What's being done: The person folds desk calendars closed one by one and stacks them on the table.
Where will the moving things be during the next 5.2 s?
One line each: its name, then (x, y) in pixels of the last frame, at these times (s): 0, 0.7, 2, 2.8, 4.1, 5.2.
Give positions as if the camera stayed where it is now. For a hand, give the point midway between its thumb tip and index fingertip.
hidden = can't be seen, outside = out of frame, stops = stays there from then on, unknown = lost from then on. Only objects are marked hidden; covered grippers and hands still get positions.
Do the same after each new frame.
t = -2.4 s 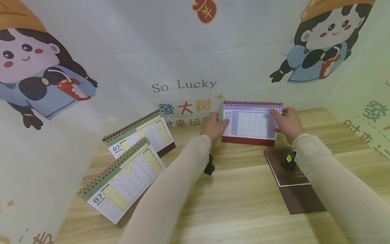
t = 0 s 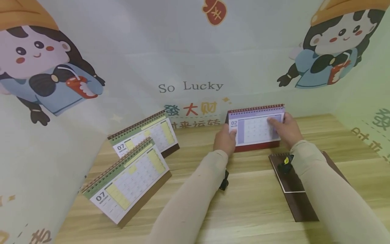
left hand: (226, 128) (226, 129) (230, 136) (232, 140) stops

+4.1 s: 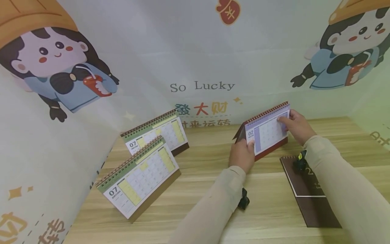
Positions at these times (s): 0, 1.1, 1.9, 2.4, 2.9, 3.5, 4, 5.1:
left hand: (243, 142) (243, 144) (243, 145) (232, 147) (239, 136) (248, 134) (248, 132) (249, 120)

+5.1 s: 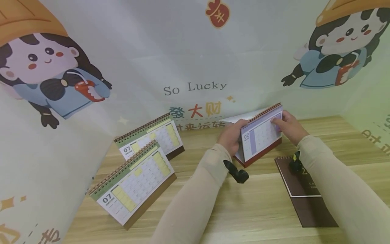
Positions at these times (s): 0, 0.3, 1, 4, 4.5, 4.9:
red 2027 desk calendar with purple pages: (261, 135) (261, 135) (261, 135) (269, 132) (269, 133) (262, 135)

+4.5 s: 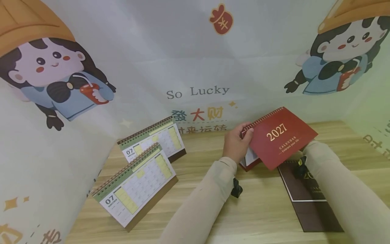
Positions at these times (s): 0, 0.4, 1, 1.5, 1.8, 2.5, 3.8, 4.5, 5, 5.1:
red 2027 desk calendar with purple pages: (270, 137) (264, 139) (263, 139) (262, 139) (262, 138) (258, 118) (232, 140) (223, 160) (224, 177) (225, 180)
left hand: (244, 124) (243, 126) (243, 126) (242, 133) (240, 136) (233, 120) (205, 152) (194, 151) (193, 163) (194, 166)

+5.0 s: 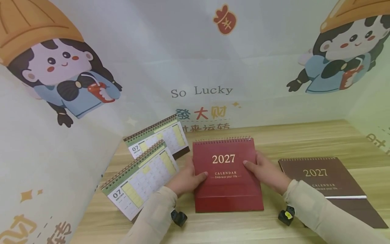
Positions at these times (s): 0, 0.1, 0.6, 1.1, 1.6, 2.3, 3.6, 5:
red 2027 desk calendar with purple pages: (227, 174) (228, 177) (228, 182) (229, 186) (229, 187) (229, 186) (229, 187) (229, 182)
left hand: (197, 160) (197, 163) (199, 172) (201, 176) (206, 164) unknown
right hand: (236, 155) (237, 158) (238, 162) (238, 167) (235, 158) (228, 169) (229, 166) (241, 163)

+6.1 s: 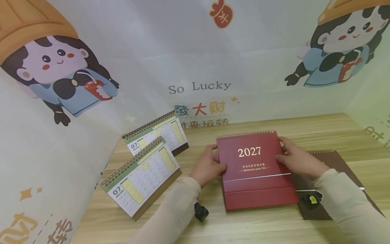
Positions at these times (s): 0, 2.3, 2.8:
red 2027 desk calendar with purple pages: (255, 170) (320, 182) (321, 183)
left hand: (216, 153) (285, 176) (240, 163)

